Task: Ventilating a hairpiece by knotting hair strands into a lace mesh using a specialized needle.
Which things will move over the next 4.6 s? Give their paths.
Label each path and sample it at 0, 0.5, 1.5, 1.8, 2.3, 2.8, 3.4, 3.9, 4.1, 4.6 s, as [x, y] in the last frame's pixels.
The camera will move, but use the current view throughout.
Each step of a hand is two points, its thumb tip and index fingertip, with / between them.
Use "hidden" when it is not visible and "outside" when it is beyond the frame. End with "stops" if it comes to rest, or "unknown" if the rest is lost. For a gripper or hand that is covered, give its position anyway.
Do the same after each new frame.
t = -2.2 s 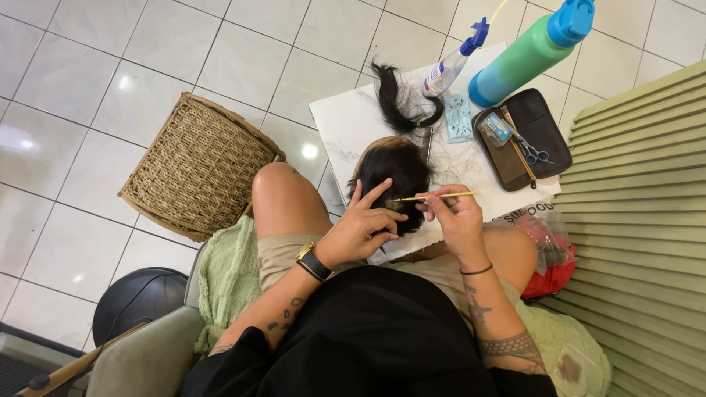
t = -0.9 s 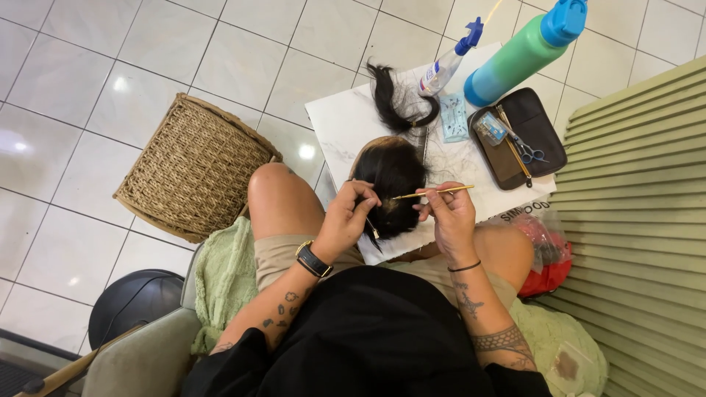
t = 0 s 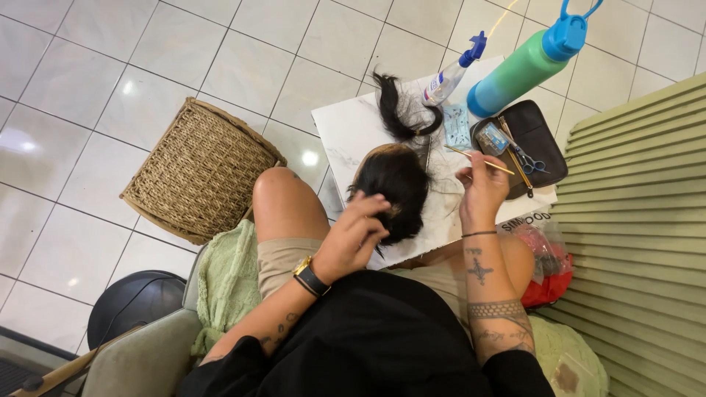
gold ventilating needle: [481, 161] [438, 204] [430, 198] [430, 201] [435, 197] [437, 205] [477, 165] [454, 189] [481, 178] [442, 207]
left hand: [389, 231]/[384, 230] [399, 238]/[391, 239] [385, 215]/[381, 213] [374, 200]/[371, 199] [377, 205]/[375, 204] [374, 202]/[373, 203] [368, 202]/[363, 202] [373, 202]/[369, 202] [392, 233]/[388, 234] [399, 241]/[392, 240]
right hand: [477, 154]/[484, 158] [434, 203]/[440, 201] [425, 198]/[432, 192] [425, 199]/[431, 197] [433, 197]/[442, 194] [433, 200]/[441, 202] [473, 159]/[481, 162] [438, 181]/[445, 183] [478, 174]/[484, 178] [441, 204]/[445, 203]

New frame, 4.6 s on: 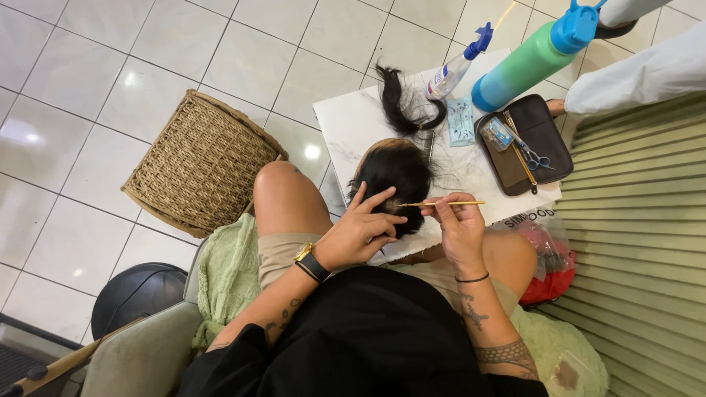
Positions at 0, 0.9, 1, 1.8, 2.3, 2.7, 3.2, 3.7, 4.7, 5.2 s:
gold ventilating needle: [442, 204] [437, 206] [438, 203] [433, 198] [433, 199] [435, 202] [443, 182] [479, 184] [438, 204] [436, 205]
left hand: [398, 238]/[391, 237] [396, 238]/[390, 239] [396, 238]/[390, 239] [380, 203]/[376, 200] [369, 195]/[368, 197] [376, 202]/[374, 202] [379, 204]/[375, 204] [370, 206]/[367, 206] [396, 241]/[388, 240] [396, 238]/[391, 239]
right hand: [441, 201]/[446, 199] [430, 206]/[439, 205] [432, 201]/[439, 201] [429, 199]/[434, 195] [429, 200]/[435, 195] [428, 202]/[437, 200] [439, 179]/[445, 179] [470, 176]/[474, 179] [434, 203]/[441, 200] [431, 205]/[438, 203]

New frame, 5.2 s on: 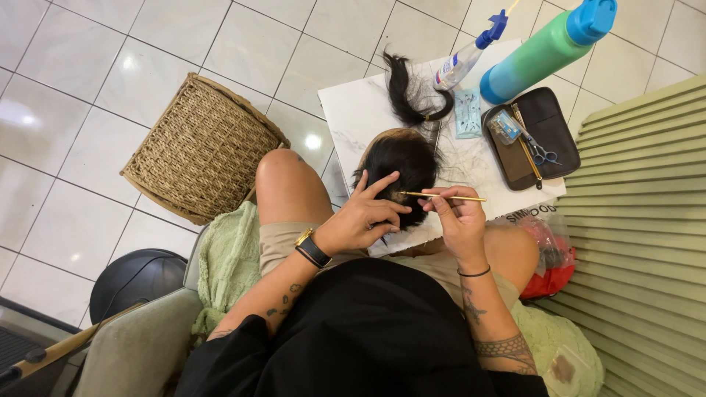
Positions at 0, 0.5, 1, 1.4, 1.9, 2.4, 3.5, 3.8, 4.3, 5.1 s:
gold ventilating needle: [442, 196] [435, 185] [435, 189] [438, 190] [441, 193] [464, 147] [443, 196] [443, 198] [434, 188] [434, 191]
left hand: [400, 229]/[395, 229] [399, 223]/[396, 224] [381, 192]/[380, 190] [375, 189]/[376, 190] [384, 192]/[382, 192] [382, 195]/[379, 194] [406, 227]/[400, 227] [405, 227]/[399, 227] [392, 205]/[389, 202] [387, 198]/[383, 194]
right hand: [437, 196]/[444, 194] [432, 186]/[437, 181] [432, 190]/[438, 184] [433, 190]/[441, 185] [440, 190]/[448, 190] [456, 143]/[465, 146] [439, 197]/[446, 194] [435, 198]/[444, 197] [433, 188]/[438, 184] [432, 190]/[438, 186]

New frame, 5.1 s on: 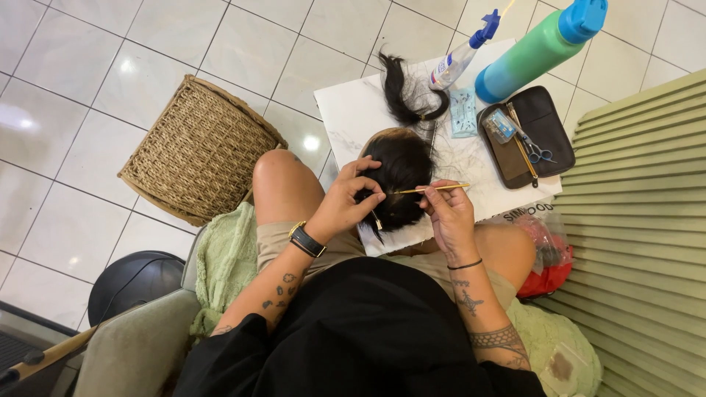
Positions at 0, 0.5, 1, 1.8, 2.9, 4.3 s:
gold ventilating needle: [430, 190] [431, 190] [436, 190] [436, 192] [446, 166] [445, 192]
left hand: [383, 197]/[379, 193] [371, 187]/[370, 187] [376, 190]/[374, 191] [378, 191]/[377, 192] [381, 195]/[379, 196] [404, 222]/[396, 223]
right hand: [429, 188]/[434, 184] [429, 189]/[435, 185] [435, 189]/[443, 186] [433, 192]/[442, 189] [443, 162]/[451, 164] [445, 189]/[448, 187]

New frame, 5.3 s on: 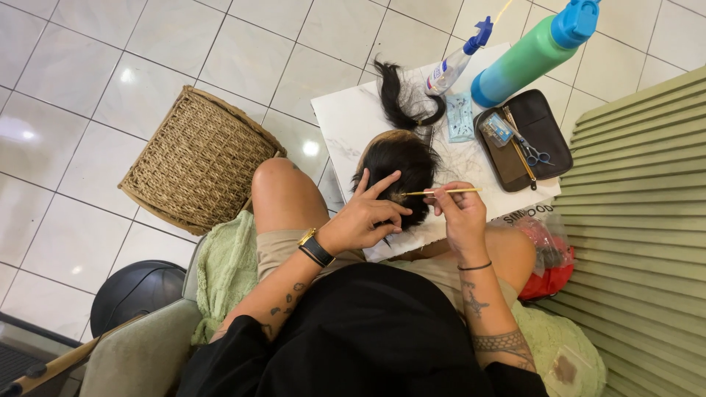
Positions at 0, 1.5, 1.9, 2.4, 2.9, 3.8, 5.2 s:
gold ventilating needle: [439, 192] [433, 191] [434, 191] [439, 191] [438, 195] [500, 146] [500, 218]
left hand: [403, 230]/[397, 230] [383, 189]/[378, 188] [374, 186]/[375, 189] [380, 191]/[380, 193] [383, 193]/[382, 196] [397, 206]/[392, 207] [371, 235]/[374, 234]
right hand: [438, 190]/[444, 187] [431, 189]/[436, 186] [433, 190]/[438, 186] [440, 189]/[448, 186] [436, 193]/[444, 191] [498, 139]/[505, 144] [502, 217]/[504, 219]

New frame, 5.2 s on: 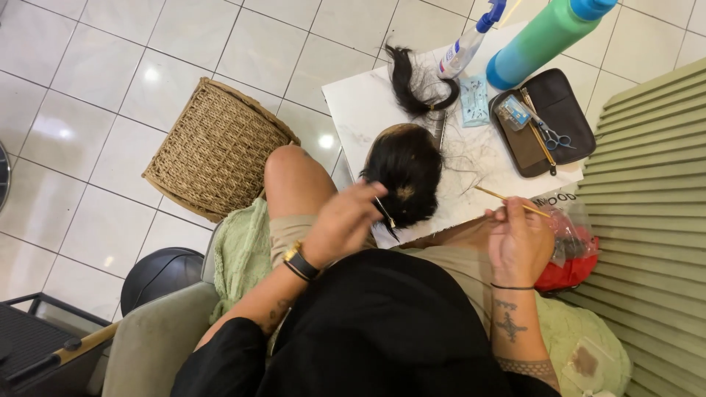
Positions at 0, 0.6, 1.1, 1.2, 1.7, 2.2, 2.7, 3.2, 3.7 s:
gold ventilating needle: [513, 202] [452, 192] [448, 192] [448, 194] [442, 182] [441, 185] [442, 185] [448, 185] [454, 188]
left hand: [376, 216]/[379, 215] [408, 226]/[399, 225] [407, 227]/[398, 225] [407, 227]/[398, 225] [401, 213]/[397, 213] [393, 190]/[389, 187] [379, 187]/[380, 189] [385, 188]/[383, 191] [386, 186]/[385, 189]
right hand: [515, 200]/[517, 203] [451, 189]/[459, 187] [443, 191]/[452, 189] [442, 192]/[452, 191] [439, 182]/[447, 177] [440, 183]/[447, 180] [441, 183]/[448, 180] [448, 183]/[457, 181] [454, 183]/[462, 184]

